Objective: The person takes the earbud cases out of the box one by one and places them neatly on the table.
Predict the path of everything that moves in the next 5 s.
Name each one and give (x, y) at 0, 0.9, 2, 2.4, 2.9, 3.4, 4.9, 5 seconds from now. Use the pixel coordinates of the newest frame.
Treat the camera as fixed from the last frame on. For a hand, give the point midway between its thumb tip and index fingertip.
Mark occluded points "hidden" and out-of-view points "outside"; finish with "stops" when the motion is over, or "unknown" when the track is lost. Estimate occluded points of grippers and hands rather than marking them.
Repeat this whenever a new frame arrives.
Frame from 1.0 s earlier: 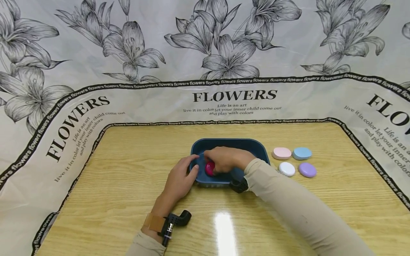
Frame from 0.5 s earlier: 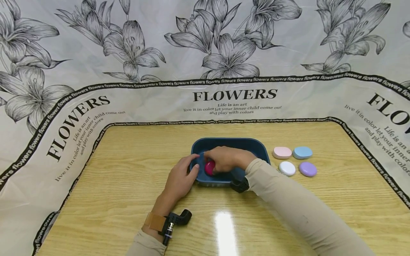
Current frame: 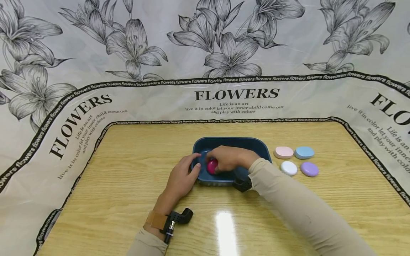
magenta round earbud case: (213, 166) (217, 161) (226, 154) (231, 153) (244, 155) (255, 160) (297, 187) (297, 187)
right hand: (217, 167) (220, 162) (229, 153) (234, 151) (248, 153) (258, 157) (299, 182) (299, 183)

